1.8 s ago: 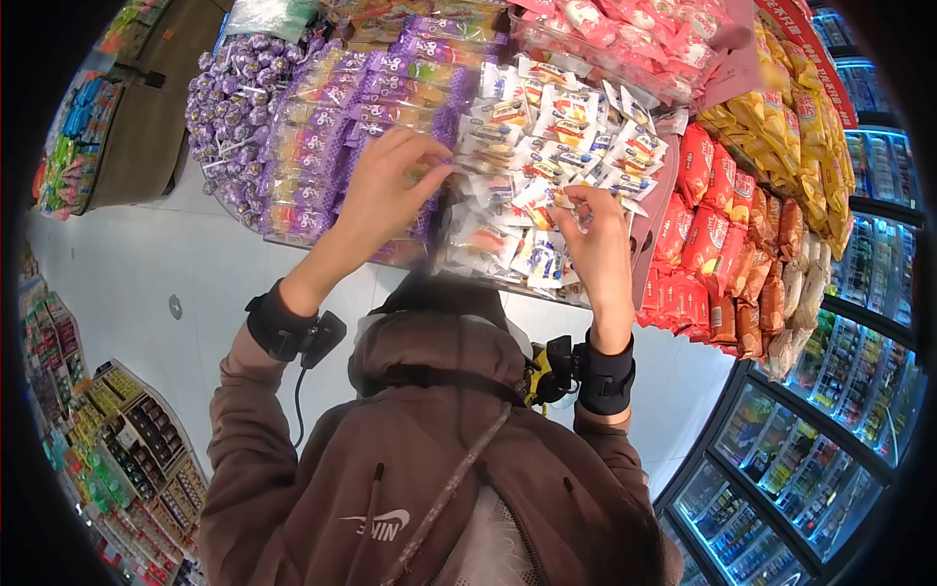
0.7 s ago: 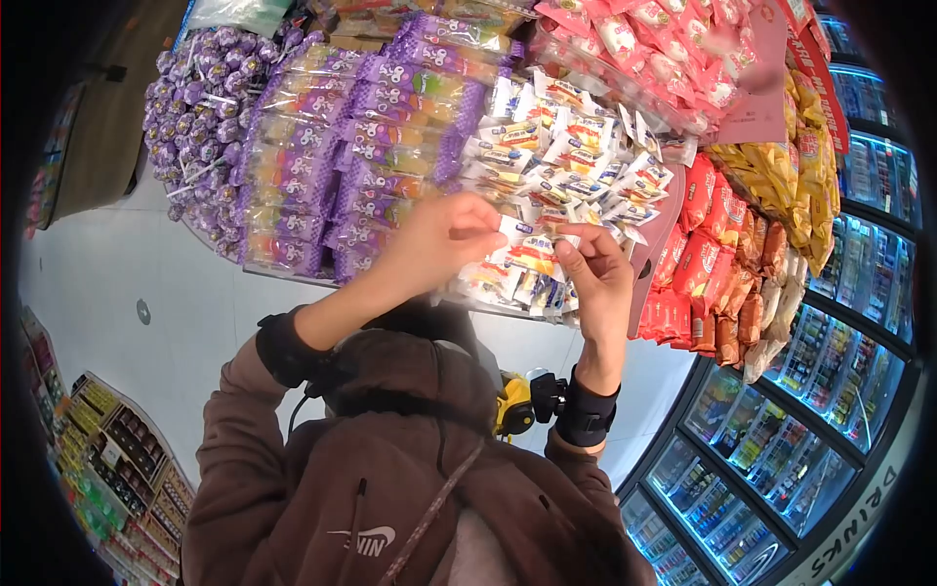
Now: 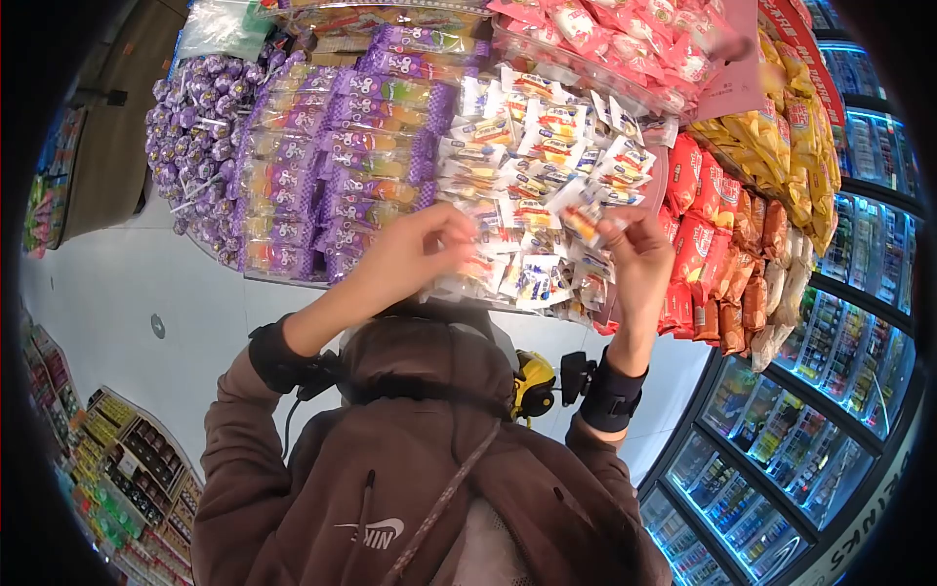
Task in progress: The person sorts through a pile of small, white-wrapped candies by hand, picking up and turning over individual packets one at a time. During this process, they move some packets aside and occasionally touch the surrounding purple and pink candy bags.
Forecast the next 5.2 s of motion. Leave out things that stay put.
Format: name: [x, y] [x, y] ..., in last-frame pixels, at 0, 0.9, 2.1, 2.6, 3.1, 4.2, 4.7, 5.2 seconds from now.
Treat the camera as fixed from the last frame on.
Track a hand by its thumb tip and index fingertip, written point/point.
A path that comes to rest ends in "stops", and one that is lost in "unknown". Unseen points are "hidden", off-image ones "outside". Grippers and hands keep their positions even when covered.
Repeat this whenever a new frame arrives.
white candy packet with orange print: [577, 217] [600, 200] hidden hidden hidden hidden hidden hidden
white candy packet with orange print: hidden hidden [582, 226] [596, 231] [613, 214] [606, 235] [637, 214] [639, 214]
left hand: [468, 251]/[465, 239] [513, 239]/[518, 216] [531, 208]/[529, 194] [574, 228]/[589, 215] [611, 231]/[607, 217] [596, 238]/[593, 223] [628, 216]/[638, 208] [618, 234]/[625, 230]
right hand: [597, 223]/[604, 214] [613, 212]/[616, 201] [611, 282]/[608, 275] [634, 288]/[639, 272] [644, 275]/[645, 258] [644, 275]/[644, 268] [662, 295]/[659, 286] [659, 292]/[657, 282]

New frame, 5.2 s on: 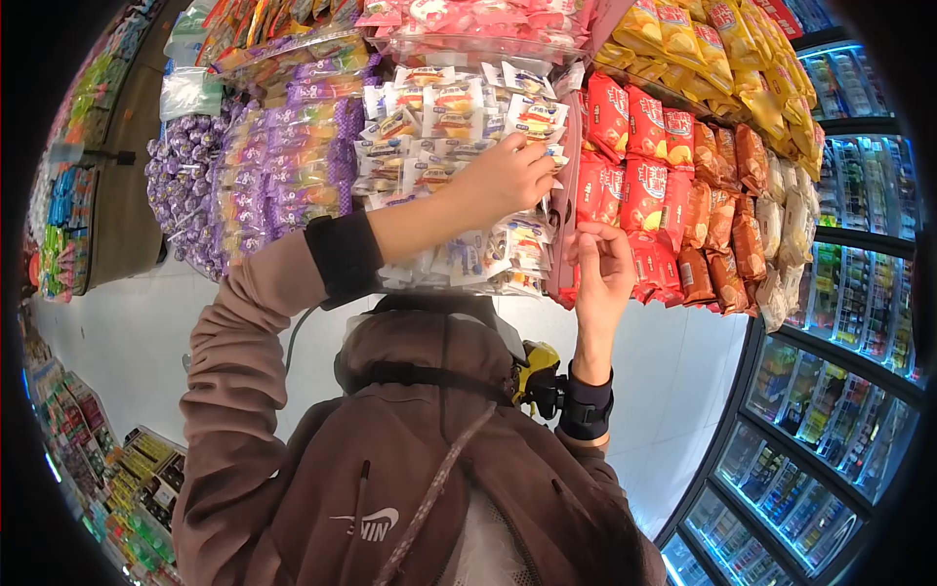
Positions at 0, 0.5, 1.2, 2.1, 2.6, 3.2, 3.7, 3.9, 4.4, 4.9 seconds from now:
white candy packet with red and yellow print: hidden hidden [499, 196] [486, 250] [543, 253] [491, 239] [488, 239] [487, 237] [487, 225] [474, 254]
left hand: [531, 186]/[538, 181] [524, 163]/[517, 159] [459, 198]/[460, 201] [426, 232]/[436, 226] [483, 274]/[480, 254] [439, 260]/[432, 263] [437, 252]/[435, 263] [437, 250]/[436, 260] [456, 224]/[448, 219] [464, 259]/[464, 238]
right hand: [584, 235]/[581, 226] [581, 228]/[585, 217] [511, 219]/[521, 189] [500, 266]/[507, 269] [511, 265]/[525, 221] [521, 240]/[530, 217] [515, 234]/[524, 213] [515, 234]/[524, 213] [515, 221]/[513, 217] [497, 255]/[501, 250]

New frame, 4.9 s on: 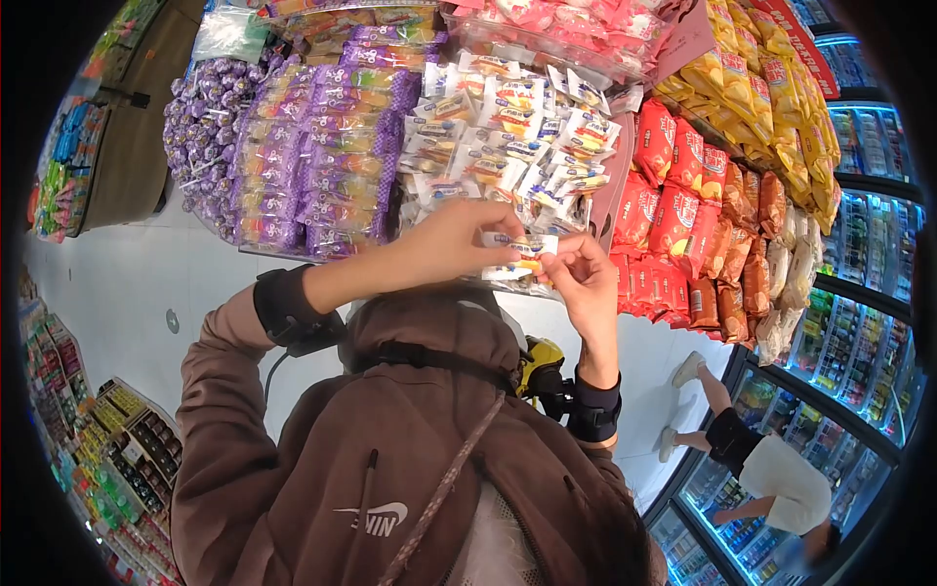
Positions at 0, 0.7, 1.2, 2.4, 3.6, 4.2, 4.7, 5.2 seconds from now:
white candy packet with red and yellow print: [523, 253] [570, 183] hidden hidden hidden hidden hidden hidden
white candy packet with blue print: hidden hidden hidden [577, 235] [576, 247] [564, 257] [548, 230] [580, 214]
left hand: [514, 257]/[515, 236] [543, 198]/[563, 184] [582, 219]/[598, 210] [548, 234]/[541, 225] [551, 239]/[549, 229] [539, 248]/[532, 240] [531, 227]/[534, 216] [568, 211]/[578, 202]
right hand: [545, 258]/[549, 253] [623, 262]/[619, 254] [628, 268]/[624, 261] [611, 241]/[606, 237] [596, 257]/[604, 242] [586, 262]/[596, 269] [605, 268]/[608, 257] [637, 283]/[636, 272]

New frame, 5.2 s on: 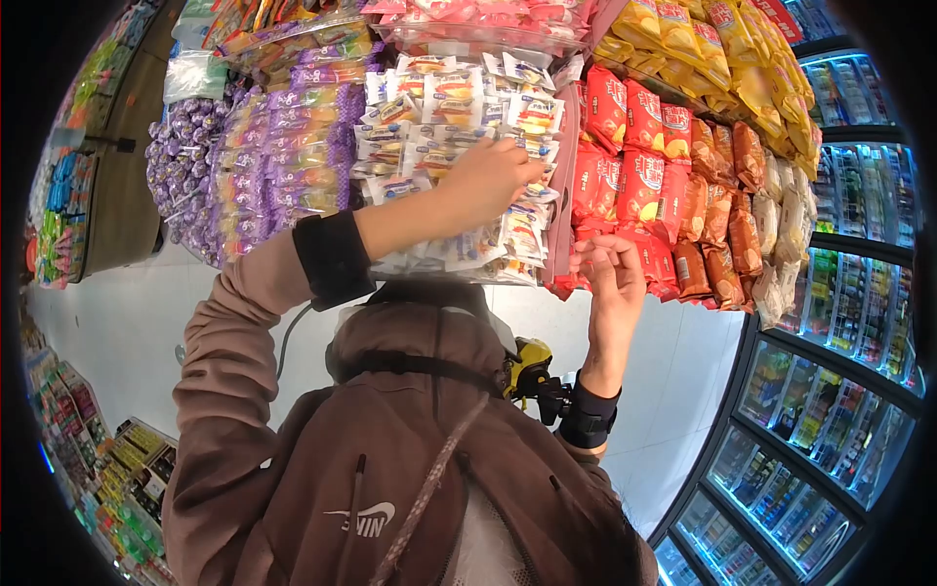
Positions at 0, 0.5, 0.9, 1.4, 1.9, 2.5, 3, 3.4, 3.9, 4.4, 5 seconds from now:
white candy packet with blue print: hidden hidden hidden hidden [383, 140] [388, 141] [432, 188] [409, 262] [421, 228] [416, 253] hidden
left hand: [520, 190]/[529, 179] [478, 154]/[478, 140] [352, 194]/[349, 182] [353, 181]/[359, 169] [361, 175]/[364, 164] [367, 161]/[367, 146] [394, 206]/[403, 185] [383, 256]/[386, 267] [385, 232]/[391, 228] [403, 257]/[408, 230] [368, 158]/[364, 147]
right hand: [598, 250]/[596, 239] [582, 242]/[580, 232] [530, 220]/[525, 215] [522, 231]/[516, 225] [500, 214]/[493, 210] [492, 209]/[489, 204] [475, 200]/[467, 194] [433, 247]/[428, 213] [438, 237]/[446, 230] [430, 254]/[425, 244] [463, 231]/[462, 217]

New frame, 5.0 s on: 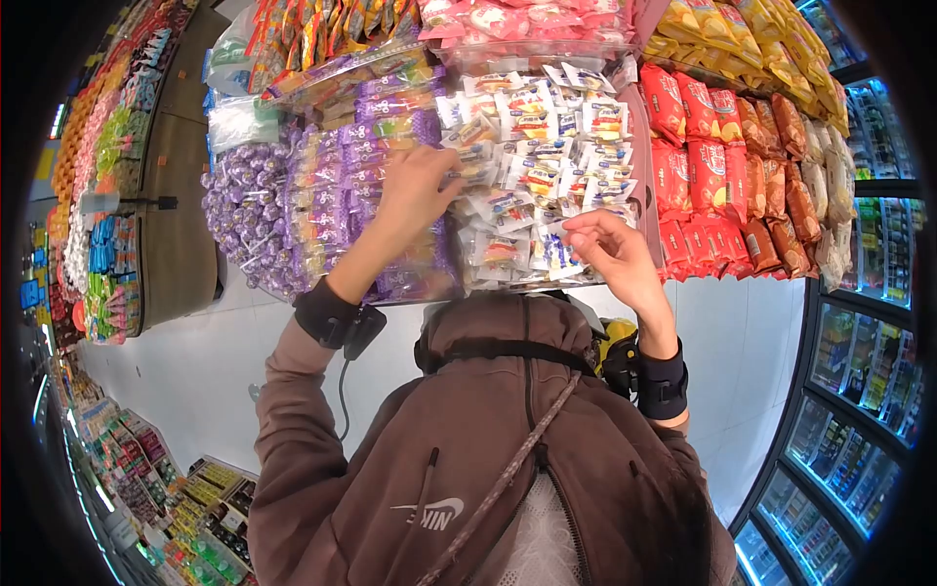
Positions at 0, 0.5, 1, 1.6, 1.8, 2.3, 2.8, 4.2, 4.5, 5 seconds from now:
white candy packet with blue print: [505, 209] [505, 209] [512, 189] [548, 249] [532, 220] [539, 229] [529, 249] hidden hidden hidden
left hand: [460, 181]/[454, 171] [485, 199]/[484, 183] [498, 194]/[498, 181] [536, 262]/[542, 240] [539, 248]/[539, 211] [532, 247]/[538, 225] [510, 251]/[508, 232] [535, 211]/[553, 195] [548, 212]/[553, 201] [531, 198]/[531, 192]
right hand: [572, 241]/[566, 228] [580, 242]/[574, 234] [582, 241]/[577, 233] [564, 236]/[566, 231] [562, 235]/[565, 232] [565, 228]/[569, 241] [574, 246]/[573, 249] [615, 243]/[606, 240] [596, 248]/[588, 235] [599, 233]/[599, 219]

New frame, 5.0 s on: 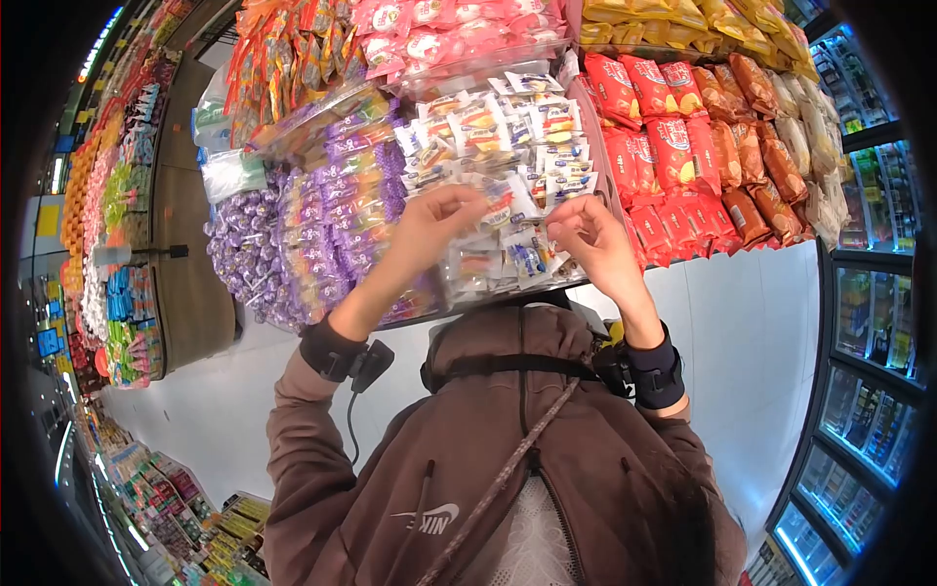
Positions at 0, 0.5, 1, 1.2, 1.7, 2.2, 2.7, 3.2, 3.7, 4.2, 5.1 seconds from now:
white candy packet with red and yellow print: [505, 202] [510, 219] [491, 209] [496, 213] [489, 228] [493, 238] [516, 276] [515, 155] hidden hidden hidden
left hand: [480, 208]/[484, 202] [489, 247]/[490, 227] [483, 235]/[480, 217] [489, 247]/[485, 227] [462, 231]/[460, 221] [468, 248]/[464, 237] [504, 291]/[506, 274] [507, 166]/[503, 149] [509, 159]/[508, 144] [425, 230]/[424, 219] [431, 224]/[426, 211]
right hand: [553, 230]/[553, 216] [530, 218]/[525, 218] [496, 235]/[507, 235] [507, 237]/[520, 234] [516, 228]/[514, 227] [524, 233]/[524, 232] [538, 272]/[536, 273] [579, 260]/[569, 244] [591, 258]/[579, 248] [571, 257]/[562, 249] [551, 248]/[539, 245]

